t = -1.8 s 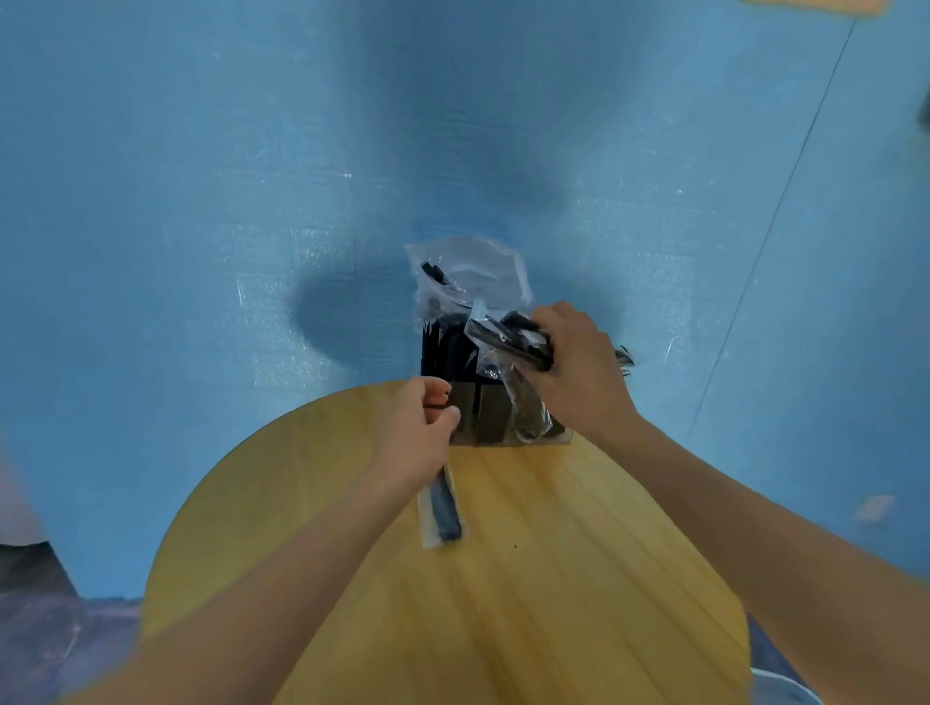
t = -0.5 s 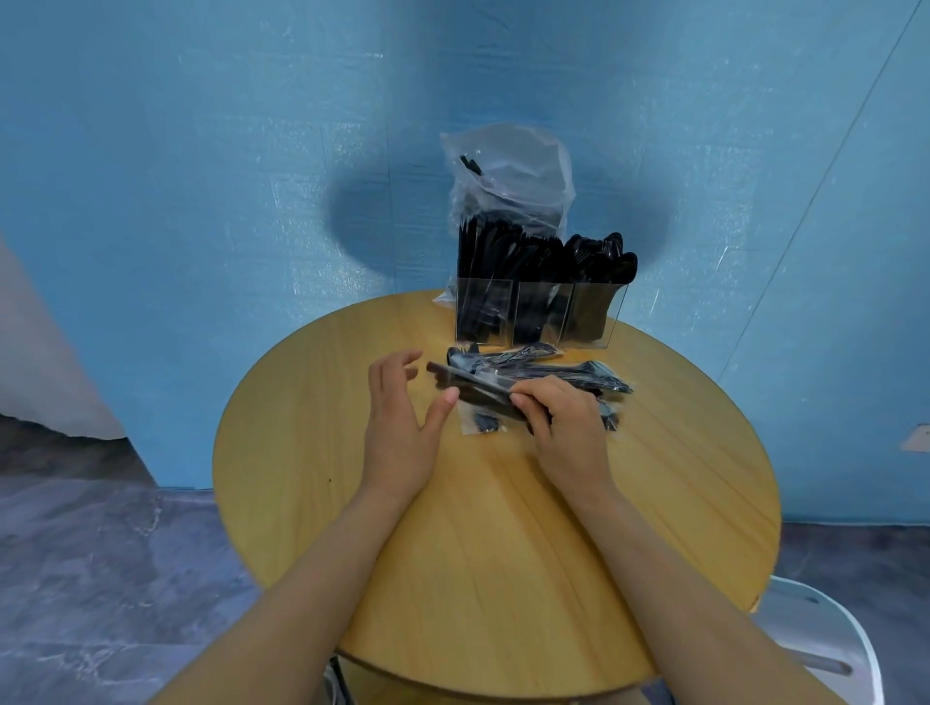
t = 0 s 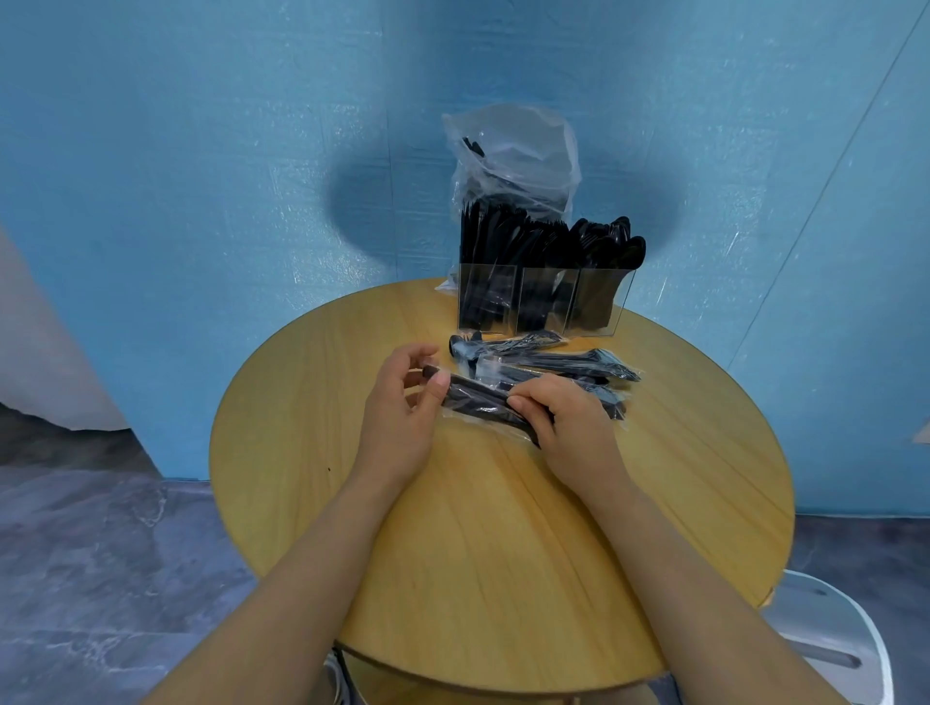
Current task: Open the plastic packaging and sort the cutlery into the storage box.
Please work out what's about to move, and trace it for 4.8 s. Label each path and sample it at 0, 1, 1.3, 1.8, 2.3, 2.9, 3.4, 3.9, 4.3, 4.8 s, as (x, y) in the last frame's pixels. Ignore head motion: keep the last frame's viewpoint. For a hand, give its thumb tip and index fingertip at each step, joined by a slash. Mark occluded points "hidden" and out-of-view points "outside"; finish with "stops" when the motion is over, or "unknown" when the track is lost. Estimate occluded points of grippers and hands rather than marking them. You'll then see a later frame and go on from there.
clear plastic cutlery wrapper: (487, 403) (492, 399) (503, 390) (486, 391) (501, 384) (497, 397) (531, 384) (531, 402) (565, 393) (521, 467)
black plastic knife: hidden hidden hidden hidden hidden hidden hidden hidden (445, 400) (463, 315)
black plastic fork: hidden hidden hidden hidden hidden hidden hidden hidden (453, 405) (469, 317)
black plastic spoon: hidden hidden hidden hidden hidden hidden hidden hidden (459, 403) (469, 315)
left hand: (444, 371)/(445, 352) (409, 365)/(399, 355) (411, 365)/(409, 348) (414, 365)/(420, 368) (434, 369)/(438, 364) (446, 378)/(445, 385) (458, 385)/(468, 372) (467, 419)/(476, 401) (429, 401)/(434, 393) (426, 322)/(426, 310)
right hand: (514, 394)/(506, 401) (520, 389)/(510, 397) (528, 386)/(520, 392) (542, 360)/(540, 350) (563, 367)/(573, 372) (558, 374)/(558, 385) (621, 359)/(612, 365) (589, 393)/(595, 382) (661, 387)/(657, 380) (637, 391)/(637, 400)

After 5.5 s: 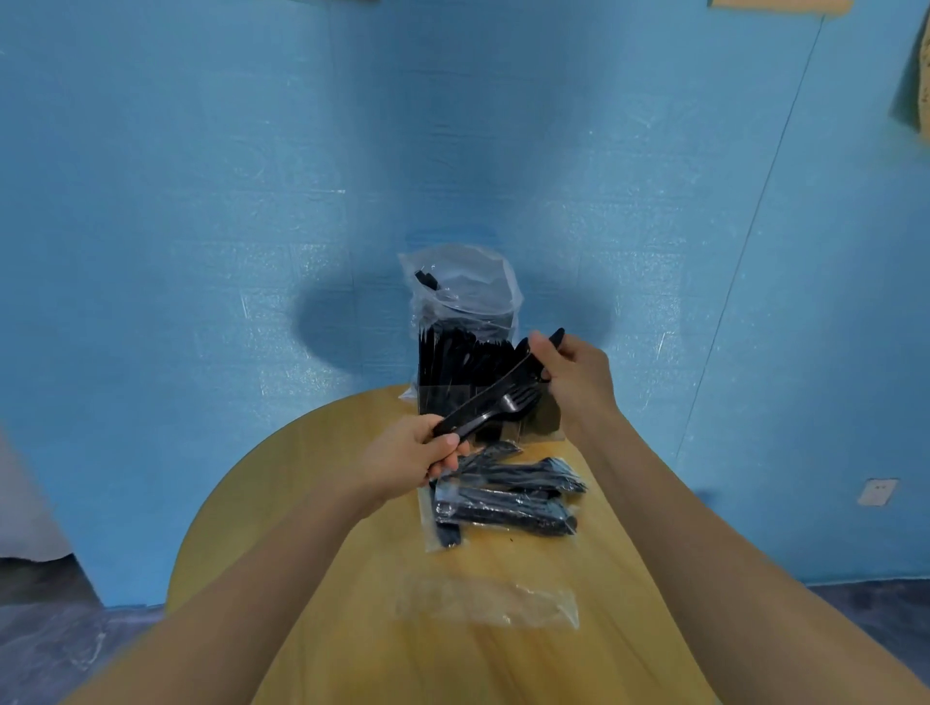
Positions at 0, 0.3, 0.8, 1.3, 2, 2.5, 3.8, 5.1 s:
black plastic knife: (501, 385) (494, 329) (451, 353) hidden hidden hidden hidden hidden
black plastic fork: (490, 413) (413, 387) (395, 377) (475, 373) (551, 346) (545, 345) (512, 355) hidden
black plastic spoon: (487, 410) (413, 386) (395, 376) (472, 377) (476, 377) (468, 377) (479, 376) (563, 354)
left hand: (453, 435)/(467, 452) (389, 408)/(409, 417) (377, 399)/(394, 402) (456, 396)/(467, 411) (456, 397)/(468, 410) (449, 397)/(462, 408) (459, 395)/(472, 407) (529, 412)/(543, 374)
right hand: (531, 330)/(530, 360) (528, 288)/(527, 307) (444, 332)/(460, 320) (493, 337)/(490, 339) (590, 327)/(589, 326) (571, 313)/(579, 312) (505, 361)/(496, 332) (570, 348)/(566, 350)

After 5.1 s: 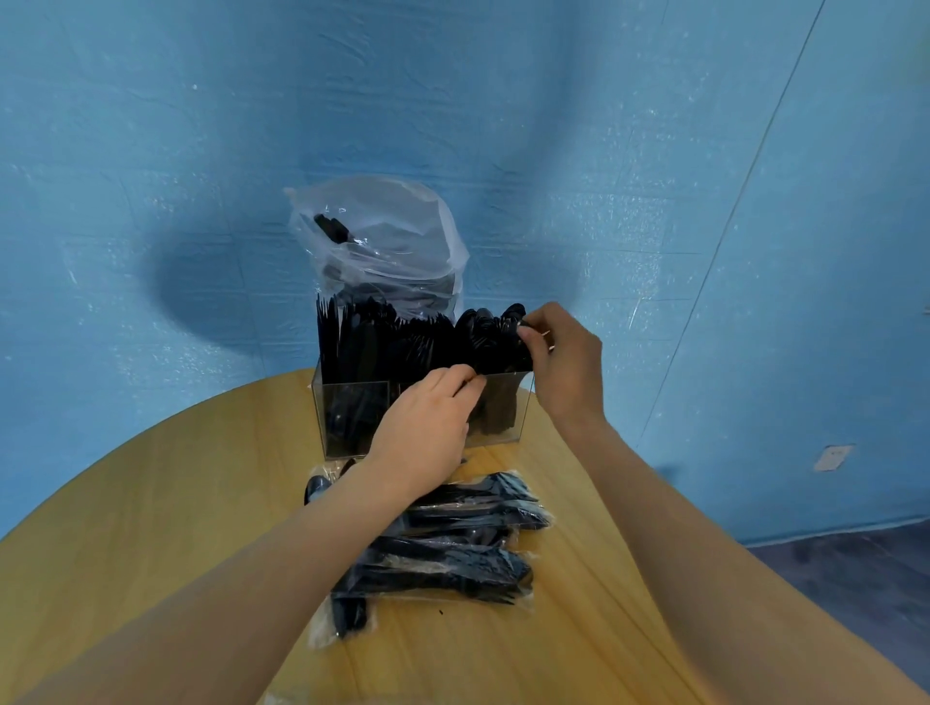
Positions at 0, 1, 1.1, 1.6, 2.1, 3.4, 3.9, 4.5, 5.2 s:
clear plastic cutlery wrapper: (448, 571) (395, 565) (387, 569) (367, 576) (367, 577) (370, 550) (359, 559) (358, 573) (360, 594)
left hand: (471, 414)/(490, 362) (352, 592)/(354, 546) (348, 603)/(352, 554) (312, 581)/(312, 570) (276, 559)/(286, 558) (261, 552)/(258, 534) (261, 559)/(266, 517) (241, 555)/(251, 564) (267, 560)/(283, 557)
right hand: (527, 326)/(522, 328) (408, 581)/(396, 553) (412, 574)/(394, 563) (376, 601)/(389, 563) (401, 600)/(403, 589) (452, 536)/(460, 524) (455, 549)/(427, 534) (443, 552)/(440, 534) (464, 540)/(453, 550)

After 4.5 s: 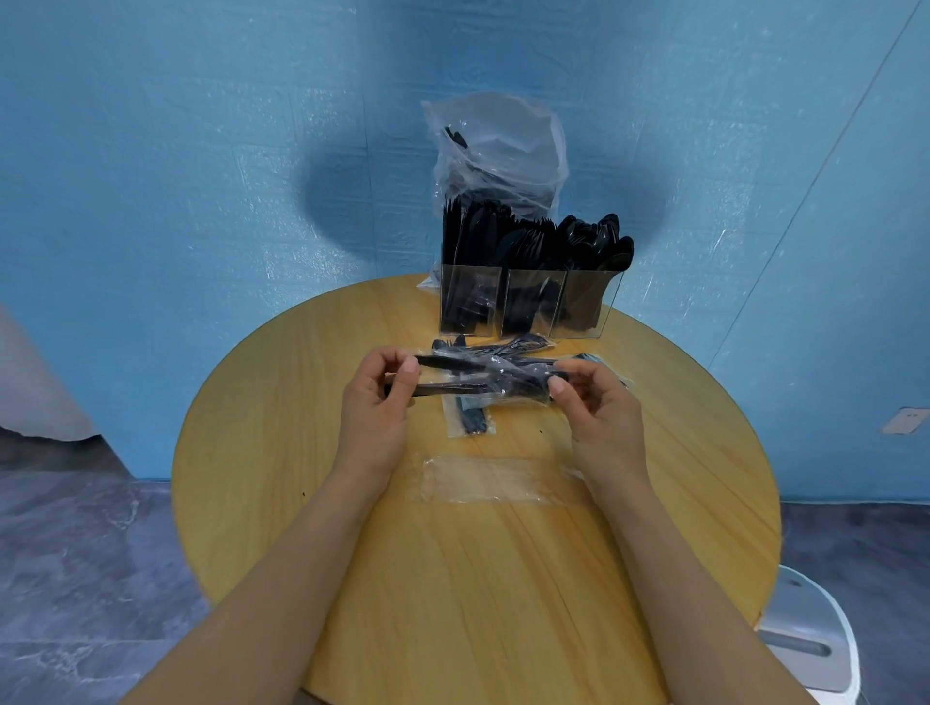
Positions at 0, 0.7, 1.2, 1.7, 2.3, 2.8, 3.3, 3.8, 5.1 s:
clear plastic cutlery wrapper: (497, 375) (501, 384) (504, 387) (509, 383) (542, 382) (522, 425) stops
black plastic knife: hidden hidden hidden hidden (379, 318) (522, 342) (555, 346) (541, 302) (505, 219)
black plastic fork: hidden hidden hidden hidden (375, 331) (521, 357) (556, 349) (533, 314) (429, 263)
black plastic spoon: hidden hidden hidden hidden (387, 316) (531, 341) (563, 342) (535, 307) (428, 257)
left hand: (413, 358)/(421, 363) (430, 364)/(441, 363) (420, 370)/(437, 368) (424, 370)/(439, 376) (327, 333)/(336, 325) (466, 350)/(477, 345) (548, 364)/(564, 374) (510, 335)/(526, 356) (411, 288)/(437, 308)
right hand: (553, 378)/(552, 366) (570, 372)/(567, 368) (586, 373)/(583, 375) (591, 370)/(589, 374) (633, 389)/(632, 388) (566, 306)/(570, 317) (557, 304)/(563, 317) (570, 276)/(556, 278) (509, 207)/(512, 184)

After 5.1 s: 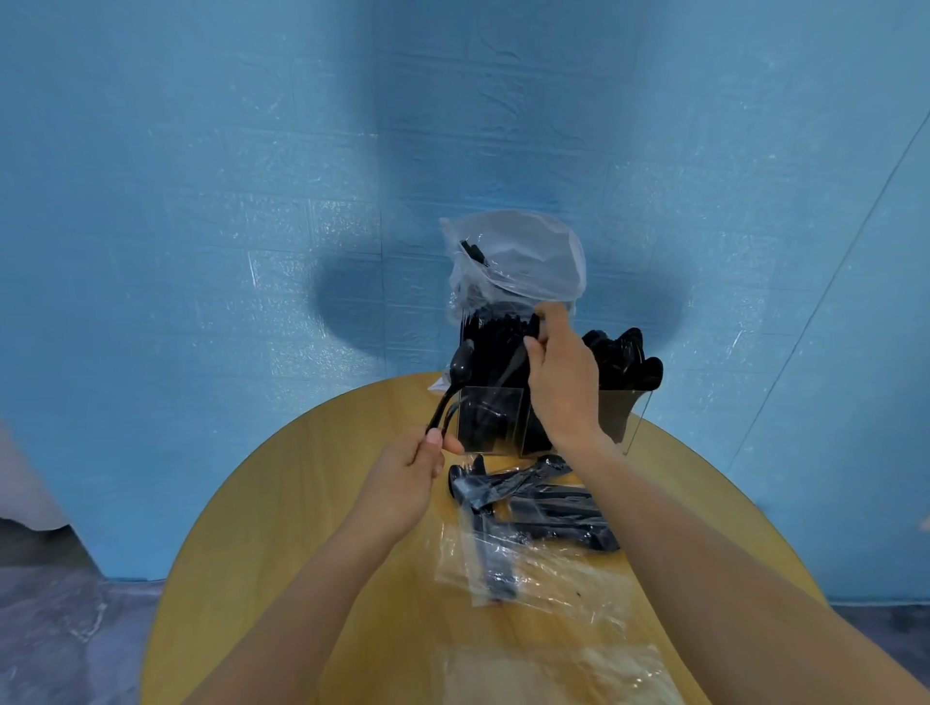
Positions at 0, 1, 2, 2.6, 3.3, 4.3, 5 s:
wrapped black cutlery set: (555, 507) (555, 507) (555, 507) (555, 507) (555, 507) (533, 508) (522, 516)
black plastic fork: (450, 395) (616, 353) hidden hidden hidden hidden hidden
black plastic spoon: (449, 390) (522, 390) (573, 401) (713, 347) (657, 373) (646, 390) (646, 390)
left hand: (430, 424)/(459, 445) (500, 419)/(524, 444) (548, 424)/(570, 453) (600, 426)/(612, 373) (595, 430)/(613, 379) (536, 524)/(520, 530) (499, 512)/(508, 496)
right hand: (533, 332)/(536, 308) (670, 335)/(671, 317) (596, 366)/(585, 344) (729, 329)/(743, 317) (647, 376)/(644, 354) (554, 529)/(544, 504) (551, 525)/(533, 520)

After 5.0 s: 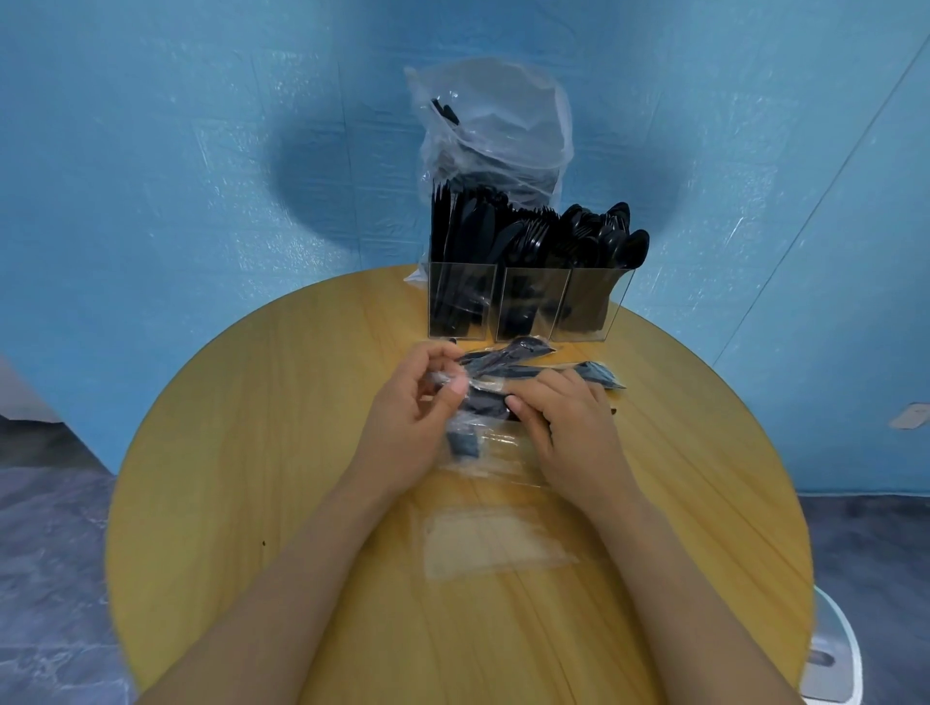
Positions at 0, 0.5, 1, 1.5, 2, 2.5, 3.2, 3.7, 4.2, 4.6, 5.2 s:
wrapped black cutlery set: (491, 391) (496, 389) (497, 385) (502, 384) (517, 378) (514, 382) (512, 379) (520, 383) (504, 369) (506, 383) (506, 407)
left hand: (462, 380)/(471, 363) (421, 349)/(437, 360) (428, 371)/(442, 367) (464, 387)/(457, 362) (435, 372)/(441, 370) (439, 374)/(435, 365) (434, 374)/(434, 369) (447, 379)/(443, 374) (431, 374)/(417, 366) (432, 378)/(435, 373) (427, 434)/(427, 424)
right hand: (515, 391)/(501, 393) (534, 386)/(521, 398) (537, 384)/(523, 390) (538, 383)/(525, 387) (599, 353)/(605, 332) (592, 362)/(595, 354) (600, 363)/(596, 358) (613, 360)/(615, 369) (575, 369)/(588, 360) (593, 366)/(588, 377) (597, 406)/(605, 420)

